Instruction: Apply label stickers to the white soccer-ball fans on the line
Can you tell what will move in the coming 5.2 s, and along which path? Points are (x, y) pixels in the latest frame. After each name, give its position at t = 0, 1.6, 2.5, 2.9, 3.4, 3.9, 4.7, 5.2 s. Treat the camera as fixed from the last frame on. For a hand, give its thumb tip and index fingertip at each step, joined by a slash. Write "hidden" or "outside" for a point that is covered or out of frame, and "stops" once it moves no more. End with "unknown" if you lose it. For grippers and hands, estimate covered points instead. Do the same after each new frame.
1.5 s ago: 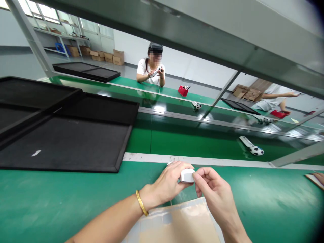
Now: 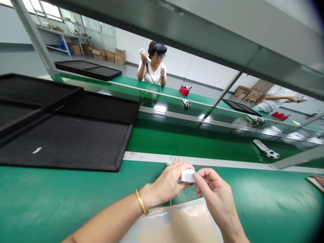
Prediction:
white soccer-ball fan: (182, 173) (191, 169) (216, 163) (180, 146) (171, 131) (168, 128) (193, 133) (193, 133)
sheets of label stickers: (173, 225) (173, 225) (173, 225) (173, 225) (173, 225) (173, 225) (192, 226) (186, 219)
small grey label sticker: (188, 178) (186, 173) (176, 163) hidden hidden hidden hidden hidden
left hand: (195, 184)/(195, 173) (192, 179)/(195, 169) (181, 168)/(181, 155) (164, 142)/(159, 137) (160, 135)/(155, 129) (162, 140)/(164, 136) (180, 214)/(191, 205) (150, 218)/(160, 210)
right hand: (195, 173)/(197, 180) (195, 173)/(192, 167) (197, 167)/(192, 169) (212, 190)/(206, 192) (211, 196)/(207, 196) (211, 200)/(208, 199) (206, 211)/(202, 207) (180, 214)/(173, 216)

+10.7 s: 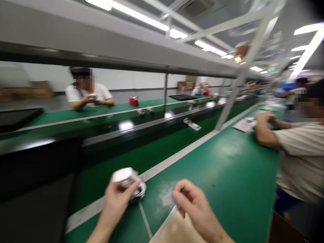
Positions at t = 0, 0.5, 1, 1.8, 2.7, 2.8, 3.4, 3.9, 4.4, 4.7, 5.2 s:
white soccer-ball fan: hidden (127, 209) (126, 216) (123, 222) (123, 224) (123, 224) (124, 222) (124, 220) (121, 162) (112, 167) (112, 167)
small grey label sticker: (168, 199) (144, 199) (142, 206) (144, 209) (145, 209) (145, 208) (146, 208) (145, 205) hidden hidden hidden
right hand: (172, 191)/(175, 199) (147, 189)/(154, 198) (145, 196)/(154, 203) (147, 199)/(155, 205) (148, 200)/(156, 206) (148, 200)/(156, 206) (149, 200)/(155, 207) (150, 196)/(153, 192) (164, 235)/(163, 238) outside outside

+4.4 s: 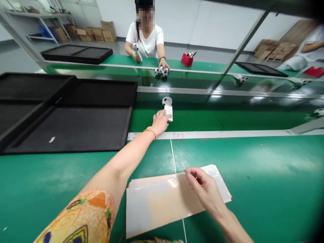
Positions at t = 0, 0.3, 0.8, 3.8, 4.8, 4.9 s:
white soccer-ball fan: (168, 109) (262, 98) stops
white soccer-ball fan: hidden hidden hidden (173, 117) (184, 134) (185, 137)
small grey label sticker: hidden hidden hidden (219, 144) (215, 125) (206, 136)
left hand: (170, 123)/(174, 115) (150, 162)/(153, 151) (145, 189)/(152, 181) (174, 126)/(168, 115) (193, 137)/(189, 128) (192, 141)/(190, 131)
right hand: (189, 172)/(186, 173) (176, 185)/(170, 184) (189, 179)/(183, 178) (225, 145)/(220, 145) (224, 123)/(220, 128) (215, 131)/(212, 138)

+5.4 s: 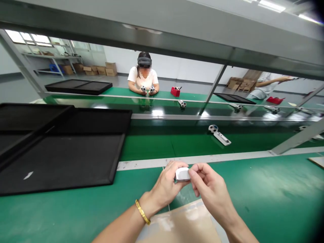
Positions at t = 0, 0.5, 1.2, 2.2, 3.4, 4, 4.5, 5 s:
white soccer-ball fan: (180, 173) (173, 175) (171, 177) (174, 176) (186, 173) (194, 170) (180, 133) (198, 136)
sheets of label stickers: (181, 225) (181, 225) (181, 225) (181, 225) (181, 225) (181, 225) (181, 225) (180, 233)
left hand: (191, 181)/(189, 169) (190, 180)/(189, 170) (190, 180)/(190, 171) (191, 180)/(190, 172) (189, 178)/(189, 168) (191, 174)/(192, 164) (173, 149)/(177, 143) (210, 202)/(208, 201)
right hand: (190, 169)/(192, 177) (189, 171)/(191, 178) (189, 171)/(191, 179) (189, 172)/(191, 179) (196, 166)/(192, 165) (198, 168)/(195, 167) (228, 202)/(224, 200) (225, 213)/(217, 210)

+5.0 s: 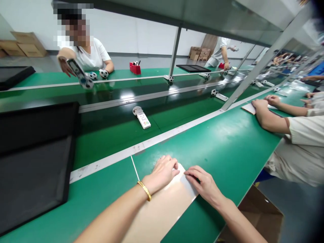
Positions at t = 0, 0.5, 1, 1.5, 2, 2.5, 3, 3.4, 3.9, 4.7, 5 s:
white soccer-ball fan: hidden (83, 174) (83, 174) (93, 233) (86, 212) (138, 157) (140, 168) stops
sheets of label stickers: (159, 206) (174, 185) (157, 206) (147, 218) stops
small grey label sticker: hidden hidden hidden hidden (151, 185) (152, 171) (134, 174) (135, 178) (132, 180) stops
left hand: (179, 171)/(177, 171) (181, 176)/(177, 172) (185, 176)/(180, 173) (119, 229)/(123, 195) (97, 200)/(89, 194) (143, 163)/(124, 145) (146, 174)/(138, 162) (145, 175)/(139, 163) (146, 175)/(141, 164) stops

